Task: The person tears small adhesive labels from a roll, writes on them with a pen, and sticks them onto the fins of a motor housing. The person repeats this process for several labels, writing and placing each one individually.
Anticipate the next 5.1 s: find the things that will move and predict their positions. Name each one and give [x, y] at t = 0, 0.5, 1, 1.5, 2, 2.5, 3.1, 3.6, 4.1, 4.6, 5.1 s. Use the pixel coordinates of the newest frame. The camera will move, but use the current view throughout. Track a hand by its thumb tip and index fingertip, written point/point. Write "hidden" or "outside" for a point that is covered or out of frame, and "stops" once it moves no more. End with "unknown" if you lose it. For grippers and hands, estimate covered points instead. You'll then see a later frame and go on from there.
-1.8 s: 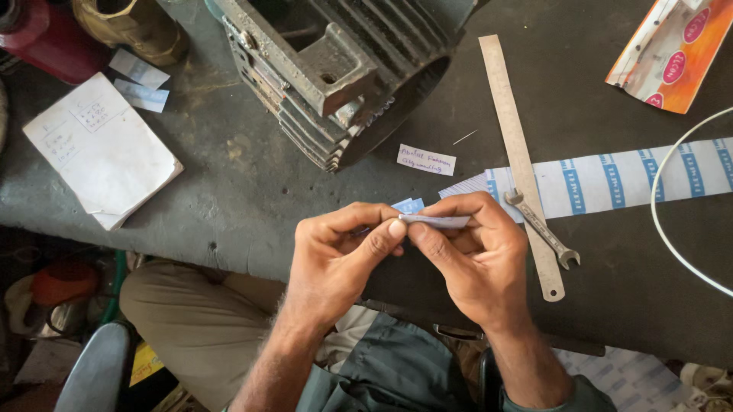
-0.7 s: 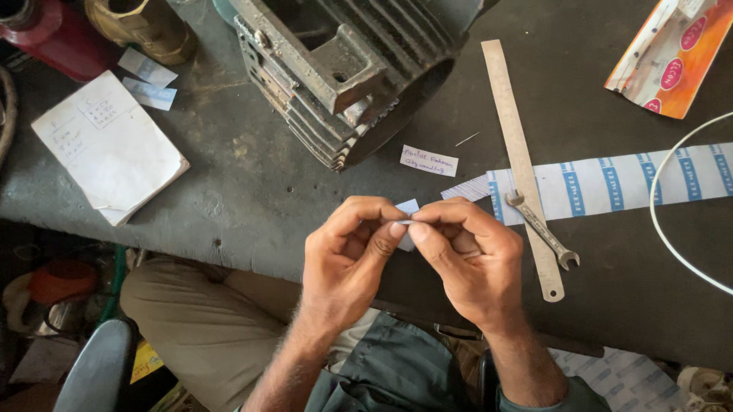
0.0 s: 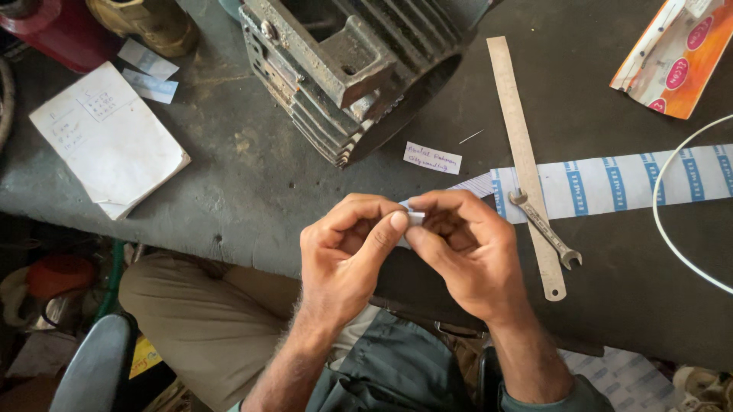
small white handwritten label: [413, 216] [437, 207] [450, 219] [446, 228] [442, 227] [443, 230] [433, 224] [413, 222] [412, 222] [426, 228] [423, 222]
small open-ended steel wrench: [545, 229] [545, 229] [545, 229] [545, 229] [545, 229] [545, 229] [545, 229] [545, 229] [545, 229] [539, 234] [534, 239]
left hand: [399, 219]/[401, 213] [401, 230]/[411, 209] [407, 234]/[416, 223] [406, 231]/[415, 223] [400, 226]/[406, 220] [404, 232]/[413, 225] [400, 238]/[400, 214] [398, 230]/[398, 219] [405, 235]/[406, 226] [410, 243]/[410, 229] [410, 272]/[432, 241]
right hand: [417, 235]/[417, 212] [438, 219]/[459, 192] [431, 230]/[435, 214] [428, 233]/[426, 220] [422, 232]/[421, 219] [425, 236]/[422, 224] [422, 235]/[426, 216] [425, 239]/[422, 218] [421, 232]/[419, 223] [491, 227]/[500, 202] [519, 243]/[531, 229]

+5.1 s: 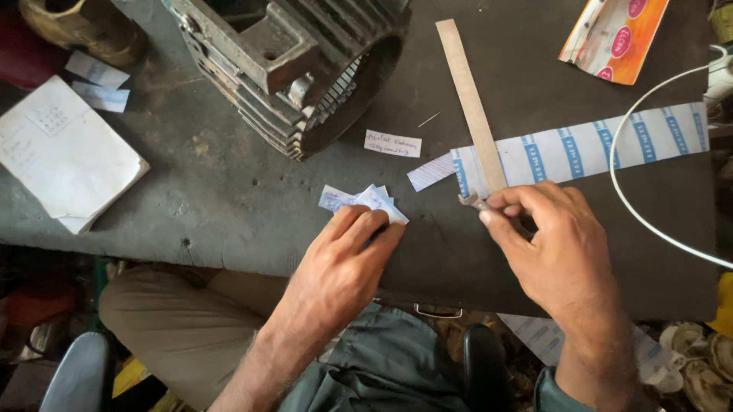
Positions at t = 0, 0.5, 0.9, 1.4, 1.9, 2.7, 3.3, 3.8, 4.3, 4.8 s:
small open-ended steel wrench: [498, 214] [445, 241] [441, 243] [445, 236] [442, 244] [477, 235] [485, 229] [468, 236] [471, 229] [467, 236]
left hand: [379, 259]/[397, 226] [398, 268]/[397, 220] [390, 265]/[389, 224] [385, 258]/[384, 220] [389, 257]/[385, 223] [414, 197]/[411, 187] [406, 241]/[407, 218] [412, 275]/[414, 226] [404, 271]/[408, 227] [406, 278]/[404, 229]
right hand: [484, 219]/[495, 205] [422, 237]/[431, 215] [415, 239]/[419, 222] [420, 225]/[424, 212] [416, 237]/[419, 226] [463, 223]/[471, 211] [467, 217]/[474, 204] [440, 232]/[444, 213] [443, 220]/[447, 207] [437, 237]/[439, 223]

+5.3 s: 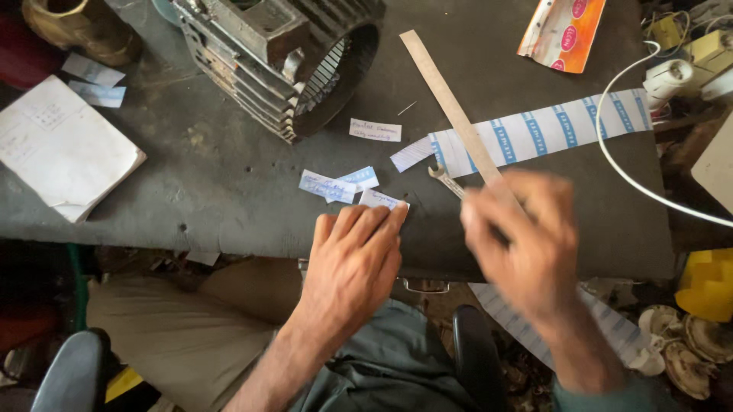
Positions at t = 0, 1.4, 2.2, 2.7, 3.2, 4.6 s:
small white handwritten label: [383, 203] [393, 214] [389, 219] [393, 224] [391, 198] [416, 172]
black marker pen with blue end: hidden [449, 340] [443, 335] [459, 195] [453, 132] [370, 161]
black marker cap: hidden hidden hidden [510, 191] [452, 108] [445, 165]
wooden drawer with metal handle: [425, 277] [447, 360] [445, 342] stops
label with dense blue handwriting: [326, 187] [328, 168] [331, 162] stops
left hand: [396, 246]/[402, 203] [400, 231]/[392, 204] [395, 239]/[386, 207] [397, 204]/[413, 183] [399, 170]/[399, 161] [359, 159]/[375, 154]
right hand: [466, 216]/[472, 206] [478, 349]/[482, 333] [463, 338]/[469, 326] [484, 207]/[479, 188] [458, 135]/[433, 130] [408, 187]/[417, 142]

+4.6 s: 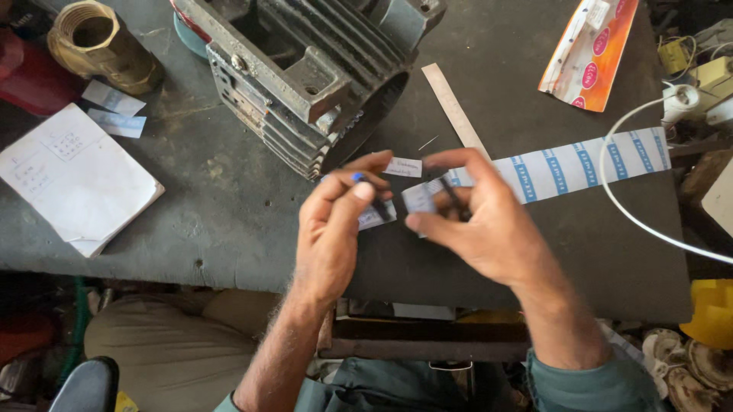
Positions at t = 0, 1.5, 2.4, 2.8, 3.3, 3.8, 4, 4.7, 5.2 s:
small white handwritten label: [420, 203] [404, 213] [406, 219] stops
black marker pen with blue end: [373, 197] [503, 198] [476, 227] [471, 222] [469, 221] [466, 220] [467, 220] [472, 218] [479, 216]
left hand: [361, 192]/[378, 187] [405, 249]/[390, 224] [399, 242]/[403, 204] [401, 241]/[403, 201] [400, 239]/[404, 194] stops
right hand: [411, 218]/[421, 170] [479, 208]/[485, 174] [442, 239]/[444, 224] [434, 233]/[439, 224] [432, 233]/[437, 223] [430, 231]/[436, 225] [429, 231]/[435, 223] [435, 228]/[441, 218] [443, 227]/[447, 216]

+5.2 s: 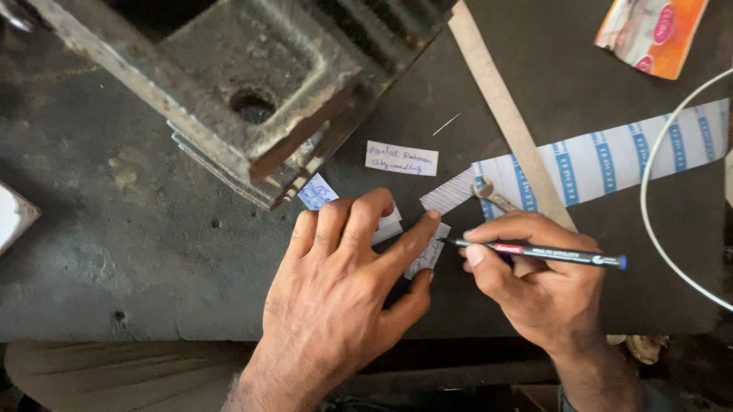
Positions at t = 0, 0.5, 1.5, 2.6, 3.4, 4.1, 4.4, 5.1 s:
small white handwritten label: [428, 252] [436, 253] [439, 254] [477, 288] [477, 288] [458, 262] [475, 271] [445, 292]
black marker pen with blue end: [535, 252] [525, 258] [548, 240] [521, 376] outside [655, 139] stops
black marker cap: hidden hidden hidden [382, 258] [464, 331] [667, 99] stops
left hand: [425, 279]/[429, 216] [429, 281]/[435, 225] [431, 279]/[443, 214] [381, 258]/[390, 201] [459, 361]/[477, 307] [435, 285]/[429, 260] [435, 281]/[426, 263] [409, 287]/[401, 268]
right hand: [472, 250]/[477, 233] [469, 255]/[469, 238] [498, 233]/[496, 213] [487, 352]/[494, 340] [544, 396]/[468, 359] [455, 270]/[453, 231] [452, 276]/[453, 243] [434, 304]/[444, 274]

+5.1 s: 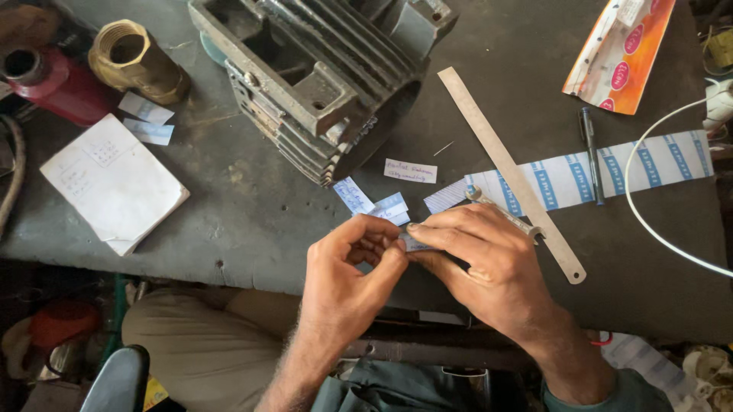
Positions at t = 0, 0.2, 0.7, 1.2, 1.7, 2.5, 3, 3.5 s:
small white handwritten label: [417, 241] [412, 242] [410, 262] [426, 218] [391, 207] [376, 208] [393, 226] [414, 192]
left hand: [399, 247]/[396, 237] [392, 241]/[395, 240] [390, 281]/[393, 263] [376, 235]/[371, 213] [363, 214]/[364, 204] [362, 229]/[359, 214] [367, 239]/[366, 227] [364, 233]/[347, 204]
right hand: [416, 260]/[416, 229] [411, 261]/[409, 227] [413, 284]/[409, 257] [408, 227]/[409, 212] [377, 227]/[375, 200] [380, 222]/[376, 201] [386, 246]/[378, 215] [396, 197]/[395, 179]

